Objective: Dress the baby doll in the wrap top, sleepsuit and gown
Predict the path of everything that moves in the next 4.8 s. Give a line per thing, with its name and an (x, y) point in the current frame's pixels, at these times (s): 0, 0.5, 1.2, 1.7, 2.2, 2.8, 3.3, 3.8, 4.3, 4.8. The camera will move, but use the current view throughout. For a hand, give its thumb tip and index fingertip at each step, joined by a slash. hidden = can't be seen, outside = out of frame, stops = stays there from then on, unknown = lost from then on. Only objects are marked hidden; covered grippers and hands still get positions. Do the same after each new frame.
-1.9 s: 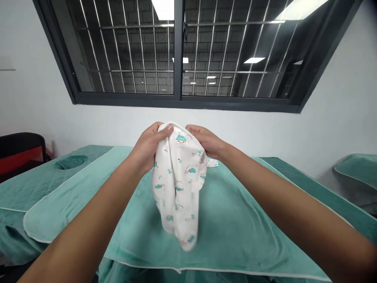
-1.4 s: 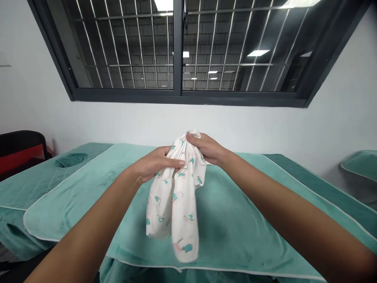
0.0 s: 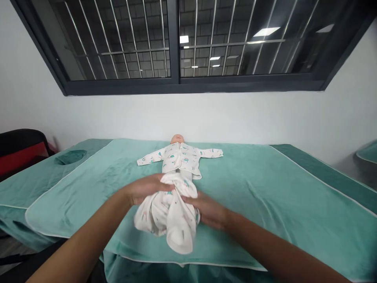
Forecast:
white printed baby pants: (171, 212) (179, 224) (180, 197) (176, 194) (173, 187) (176, 189) (175, 187) (175, 187) (175, 206) (173, 214)
left hand: (176, 187)/(184, 182) (192, 207)/(197, 202) (183, 176)/(183, 175) (177, 176)/(175, 178) (180, 163)/(179, 168) (172, 159)/(174, 160) (170, 165)/(172, 161) (169, 166)/(171, 164) (166, 194)/(163, 187) (166, 207)/(163, 202)
right hand: (183, 197)/(175, 191) (198, 204)/(195, 207) (195, 181)/(193, 178) (196, 177)/(194, 175) (184, 170)/(181, 164) (175, 173)/(170, 171) (173, 174)/(168, 174) (172, 173)/(169, 174) (169, 198)/(171, 194) (165, 210)/(173, 200)

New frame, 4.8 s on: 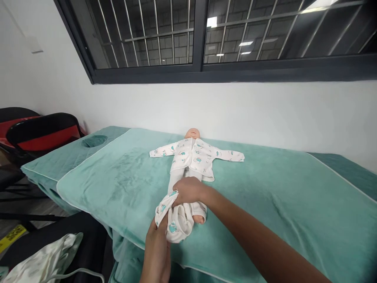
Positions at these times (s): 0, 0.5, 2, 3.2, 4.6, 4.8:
white printed baby pants: (180, 215) (179, 209) (186, 195) (183, 195) (187, 182) (191, 181)
white printed wrap top: (194, 156) (194, 156) (188, 150) (213, 150) stops
left hand: (172, 209)/(170, 201) (169, 200)/(169, 194) (185, 168)/(186, 161) (172, 173)/(169, 176) (176, 159)/(176, 158) (177, 162)/(179, 157)
right hand: (171, 210)/(180, 200) (171, 198)/(180, 195) (195, 160)/(194, 161) (199, 180)/(204, 183) (203, 163)/(205, 164) (204, 158)/(208, 160)

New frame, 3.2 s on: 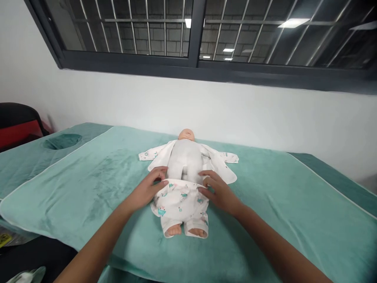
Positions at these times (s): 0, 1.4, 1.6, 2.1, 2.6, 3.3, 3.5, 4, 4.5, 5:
white printed baby pants: (181, 204) (184, 187) (187, 186) (184, 186) (186, 187) (188, 187) (187, 183) stops
left hand: (169, 181)/(165, 185) (171, 162)/(171, 161) (173, 166)/(174, 160) (177, 160)/(175, 159) (175, 158)/(172, 157) (183, 153)/(181, 151) (176, 146)/(176, 150) (177, 142)/(176, 145) (175, 141)/(175, 140) (174, 147)/(175, 146)
right hand: (201, 187)/(206, 190) (201, 167)/(203, 167) (202, 161)/(205, 163) (199, 162)/(201, 157) (203, 157)/(202, 155) (196, 146)/(193, 147) (195, 142)/(194, 145) (194, 143)/(195, 146) (197, 142)/(197, 144) (203, 152)/(201, 152)

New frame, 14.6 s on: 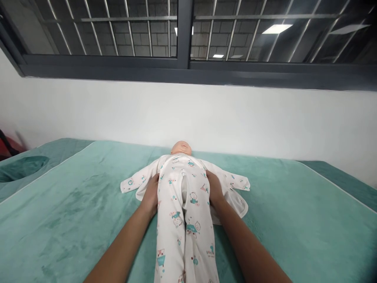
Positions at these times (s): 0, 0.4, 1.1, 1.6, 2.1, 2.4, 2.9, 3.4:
white printed baby pants: (185, 212) (184, 212) (183, 208) (183, 219) (180, 231) (185, 243) (184, 247) (182, 237)
left hand: (171, 176)/(172, 175) (160, 167)/(163, 164) (162, 159)/(162, 162) (161, 176)/(165, 165) outside outside outside outside
right hand: (201, 176)/(196, 178) (203, 165)/(200, 162) (191, 156)/(194, 160) (202, 174)/(199, 167) outside outside outside outside

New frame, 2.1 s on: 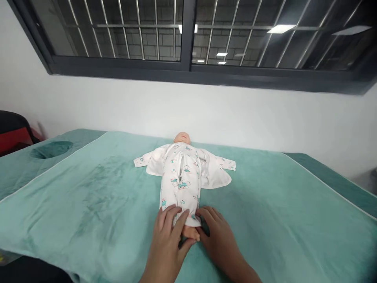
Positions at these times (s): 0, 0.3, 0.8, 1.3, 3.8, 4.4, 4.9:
left hand: (191, 239)/(189, 213) (195, 237)/(195, 228) (172, 245)/(170, 228) (166, 240)/(164, 224) (161, 183)/(165, 182) (147, 173)/(145, 171) (146, 172)/(145, 172)
right hand: (201, 227)/(195, 219) (210, 237)/(205, 240) (198, 249)/(185, 241) (180, 222)/(174, 229) (205, 186)/(195, 182) (223, 174)/(223, 171) (202, 153)/(202, 153)

